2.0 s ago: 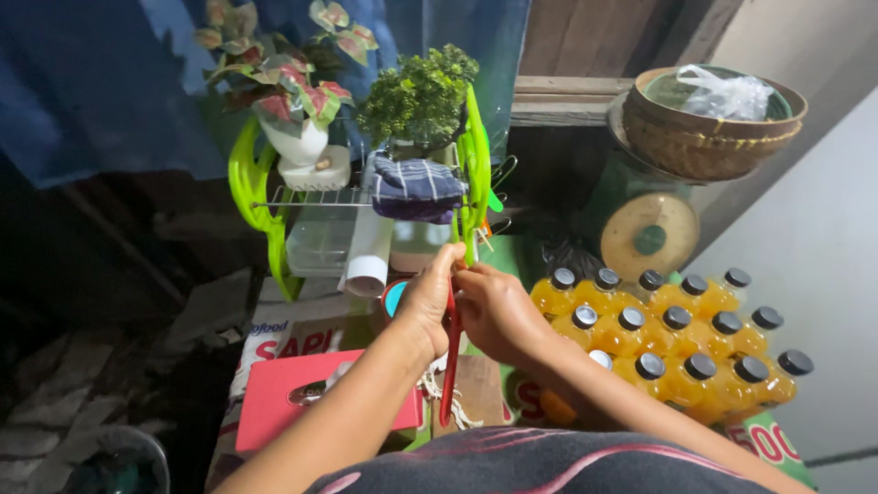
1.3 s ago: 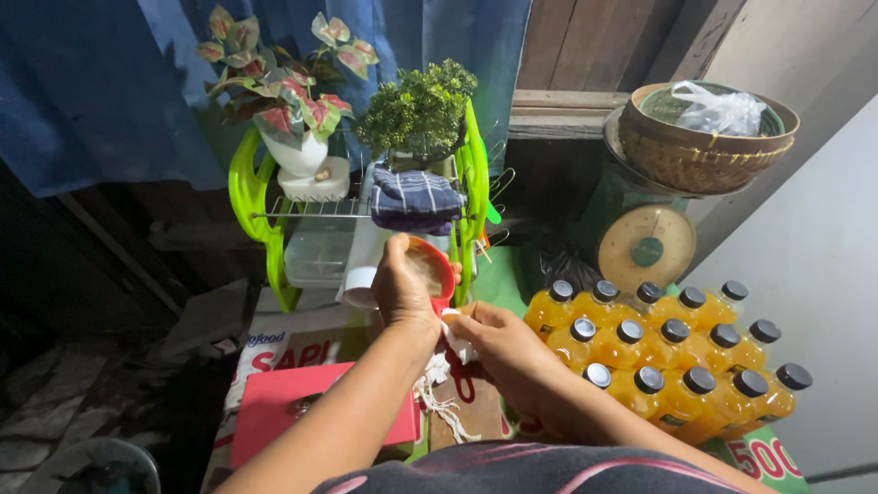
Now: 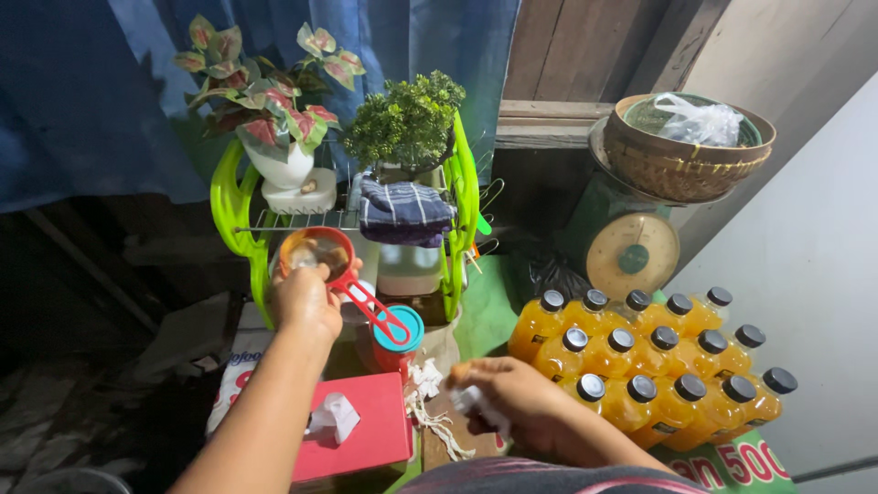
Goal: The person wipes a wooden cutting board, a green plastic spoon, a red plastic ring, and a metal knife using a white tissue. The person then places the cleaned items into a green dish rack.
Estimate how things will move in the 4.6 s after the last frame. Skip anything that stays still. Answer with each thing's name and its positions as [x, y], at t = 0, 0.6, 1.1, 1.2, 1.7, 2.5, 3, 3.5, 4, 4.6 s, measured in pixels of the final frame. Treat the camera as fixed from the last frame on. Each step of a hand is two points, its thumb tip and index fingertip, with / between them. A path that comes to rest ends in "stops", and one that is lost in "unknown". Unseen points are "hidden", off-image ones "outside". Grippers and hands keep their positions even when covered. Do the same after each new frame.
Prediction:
red plastic strainer: [336, 272] [465, 288] [539, 170] [528, 188] [475, 210] stops
crumpled white tissue: [473, 403] [513, 354] [544, 223] [534, 235] [473, 255] [463, 266] [469, 263] [474, 261] [480, 258] hidden
left hand: [326, 265]/[312, 243] [408, 285]/[418, 289] [445, 375]/[443, 369] [431, 372]/[430, 366] [411, 404]/[407, 399] [414, 395]/[409, 392] [415, 405]/[409, 401] [407, 414]/[402, 410] [420, 402]/[414, 396] [419, 412]/[413, 405]
right hand: [453, 360]/[449, 381] [492, 342]/[490, 352] [531, 208]/[533, 212] [521, 214]/[525, 220] [467, 243]/[474, 250] [461, 264]/[468, 267] [467, 255]/[475, 258] [449, 255]/[465, 262] [466, 238]/[466, 244] [463, 238]/[468, 235]

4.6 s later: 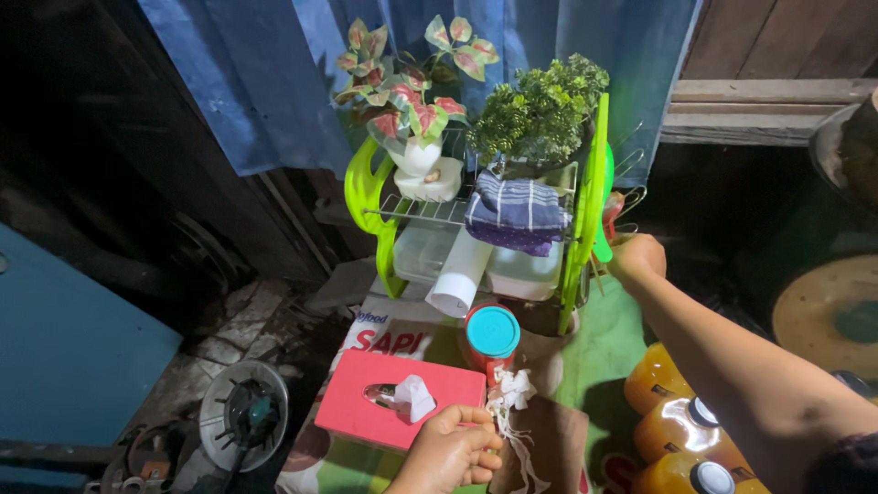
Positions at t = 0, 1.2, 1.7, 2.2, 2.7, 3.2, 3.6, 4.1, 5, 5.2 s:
crumpled white tissue: hidden [594, 291] [606, 303] [558, 469] [613, 307] [601, 315] [596, 308] [630, 304] [633, 271] [591, 336]
metal knife: hidden hidden hidden [554, 376] [488, 395] [485, 402] [495, 401] [495, 403] [484, 332] [508, 306]
green plastic spoon: [605, 206] [605, 206] [605, 206] [605, 206] [605, 206] [605, 206] [605, 206] [605, 206] [649, 198] [595, 280]
thin wooden spatula: [597, 277] [597, 277] [597, 277] [597, 277] [597, 277] [597, 277] [595, 276] [681, 222] [632, 153] [567, 214]
left hand: [490, 433]/[488, 422] [487, 428]/[486, 423] [493, 435]/[492, 425] [566, 401]/[566, 406] [509, 430]/[507, 407] [503, 434]/[501, 415] [512, 432]/[511, 416] [510, 432]/[509, 417] [522, 347]/[514, 347] [541, 301]/[537, 310]
right hand: [600, 249]/[610, 245] [571, 296]/[586, 293] [592, 298]/[601, 292] [544, 454]/[543, 447] [604, 282]/[605, 299] [601, 294]/[597, 303] [599, 296]/[591, 292] [637, 290]/[629, 285] [621, 256]/[614, 255] [568, 319]/[564, 312]

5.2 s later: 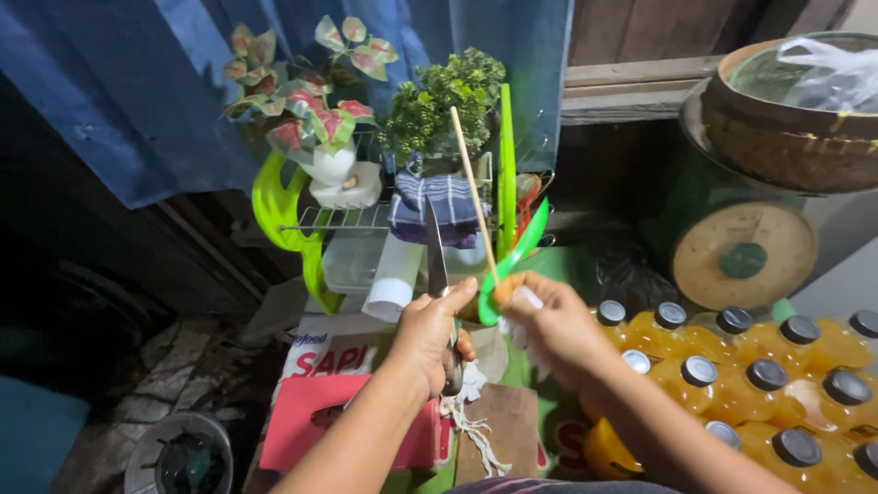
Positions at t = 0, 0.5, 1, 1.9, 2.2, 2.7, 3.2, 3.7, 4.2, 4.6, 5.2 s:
crumpled white tissue: [521, 310] [552, 297] [534, 196] [534, 204] [533, 214] [535, 211] [535, 225] [537, 212] [533, 215] [526, 250] [525, 252]
metal knife: [442, 296] [443, 300] [436, 330] [429, 338] [434, 340] [435, 343] stops
green plastic spoon: [516, 257] [497, 291] [486, 320] [479, 326] [484, 330] [486, 332] [488, 334] stops
thin wooden spatula: [475, 196] [514, 188] [516, 168] hidden hidden hidden hidden hidden hidden hidden hidden
left hand: [471, 286]/[469, 295] [487, 308]/[484, 301] [478, 343]/[477, 332] [471, 349]/[467, 341] [475, 352]/[474, 346] [478, 354]/[477, 348] [479, 355]/[478, 349] stops
right hand: [499, 298]/[494, 293] [537, 288]/[530, 290] [522, 184]/[531, 186] [532, 188]/[539, 199] [530, 187]/[539, 201] [531, 182]/[537, 193] [532, 197]/[538, 202] [536, 176]/[540, 181] [531, 189]/[532, 202] [514, 227]/[514, 240] [516, 226]/[521, 241]

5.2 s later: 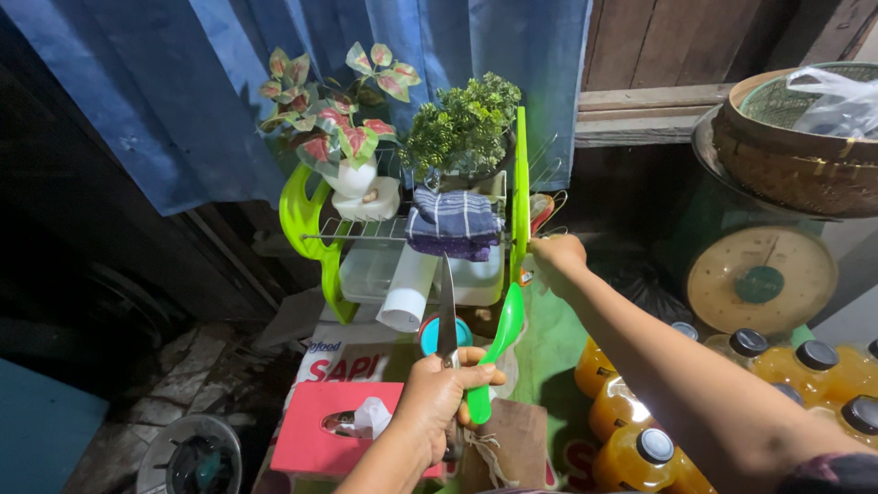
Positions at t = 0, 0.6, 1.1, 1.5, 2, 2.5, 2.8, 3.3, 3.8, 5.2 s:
crumpled white tissue: [535, 269] [533, 262] [551, 347] [573, 324] [556, 229] [558, 247] [554, 260] [543, 271] [545, 239] [569, 249]
metal knife: [449, 355] [446, 351] [445, 309] [469, 317] [462, 378] [472, 372] [483, 365] [478, 366] [472, 369] [484, 238]
green plastic spoon: [497, 350] [494, 346] [485, 285] [547, 242] [535, 181] [528, 195] [528, 195] [527, 198] [533, 164] [512, 255]
left hand: [488, 369]/[488, 365] [485, 363]/[485, 358] [492, 318]/[489, 307] [508, 325]/[498, 315] [487, 398]/[476, 377] [492, 387]/[484, 364] [498, 378]/[502, 368] [494, 383]/[493, 368] [489, 383]/[485, 367] [530, 290]/[508, 267]
right hand: [526, 243]/[532, 258] [525, 236]/[527, 249] [522, 333]/[520, 349] [541, 308]/[538, 313] [541, 206]/[536, 213] [544, 226]/[544, 221] [536, 245]/[536, 236] [533, 247]/[535, 249] [542, 210]/[536, 218] [524, 250]/[524, 211]

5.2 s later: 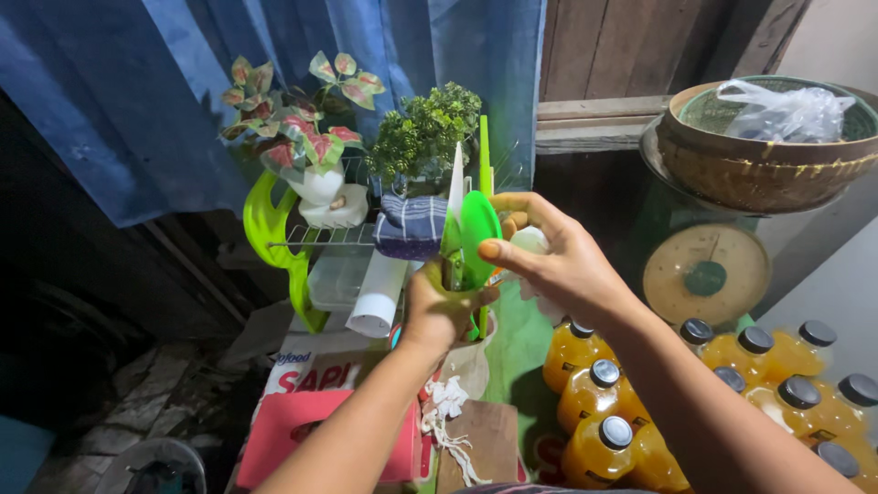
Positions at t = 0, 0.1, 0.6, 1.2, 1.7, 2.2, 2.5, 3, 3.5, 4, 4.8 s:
crumpled white tissue: [530, 247] [539, 246] [599, 129] [533, 205] [554, 259] [486, 330] [490, 349] [477, 346] [541, 329] [485, 362] [467, 378]
metal knife: [453, 240] [452, 246] [437, 275] [424, 286] [459, 320] [490, 361] [485, 392] [464, 387] [455, 390] [464, 406] [455, 408]
green plastic spoon: [477, 254] [485, 249] [552, 133] [499, 218] stops
left hand: [497, 290]/[476, 268] [499, 290]/[476, 267] [478, 303]/[458, 291] [464, 311]/[446, 298] [480, 338]/[476, 322] [494, 349]/[502, 359] [484, 368]/[494, 382] [464, 375]/[470, 389] [464, 387]/[475, 390] [463, 410]/[471, 409] [463, 413]/[471, 407]
right hand: [487, 248]/[488, 212] [504, 241]/[502, 222] [591, 105]/[598, 97] [513, 194]/[531, 177] [564, 241]/[559, 230] [498, 342]/[482, 316] [502, 349]/[486, 328] [488, 356]/[478, 338] [532, 311]/[533, 297] [489, 367]/[484, 350] [484, 394]/[478, 379]

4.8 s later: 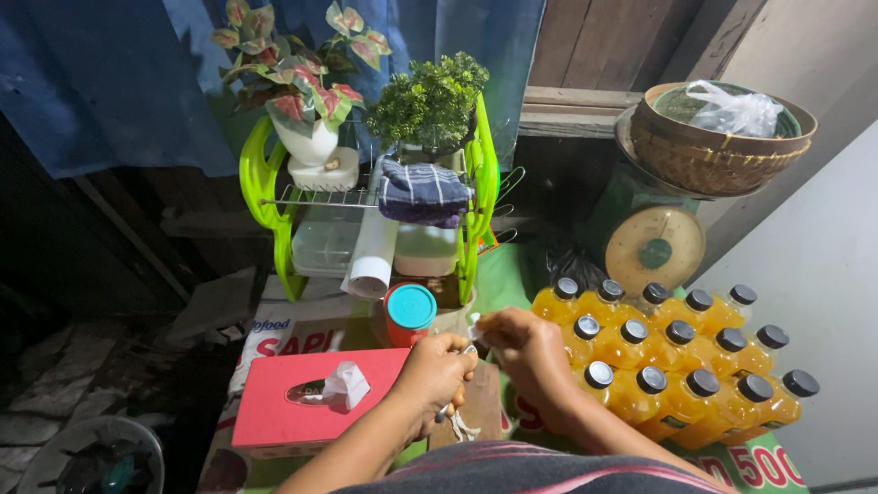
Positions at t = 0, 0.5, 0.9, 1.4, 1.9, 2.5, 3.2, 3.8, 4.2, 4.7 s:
crumpled white tissue: [475, 327] [483, 356] [469, 334] [472, 339] [488, 351] [473, 340] [480, 345] [485, 349] [499, 345] [490, 341]
metal knife: [462, 354] [449, 333] [457, 313] [473, 317] [479, 310] [473, 315] [457, 289] [472, 305] [462, 269] [447, 285]
left hand: [473, 357]/[476, 354] [469, 331]/[466, 328] [457, 297]/[471, 310] [473, 297]/[484, 311] [468, 291]/[488, 302] [475, 300]/[481, 309] [462, 282]/[455, 302] [467, 290]/[473, 304] [451, 251]/[469, 263] [444, 266]/[455, 283]
right hand: [491, 339]/[485, 326] [489, 350]/[471, 334] [468, 334]/[454, 325] [464, 343]/[458, 343] [488, 305]/[465, 329] [469, 333]/[459, 325] [461, 323]/[467, 316] [476, 318]/[468, 338] [505, 282]/[482, 325] [500, 307]/[499, 361]

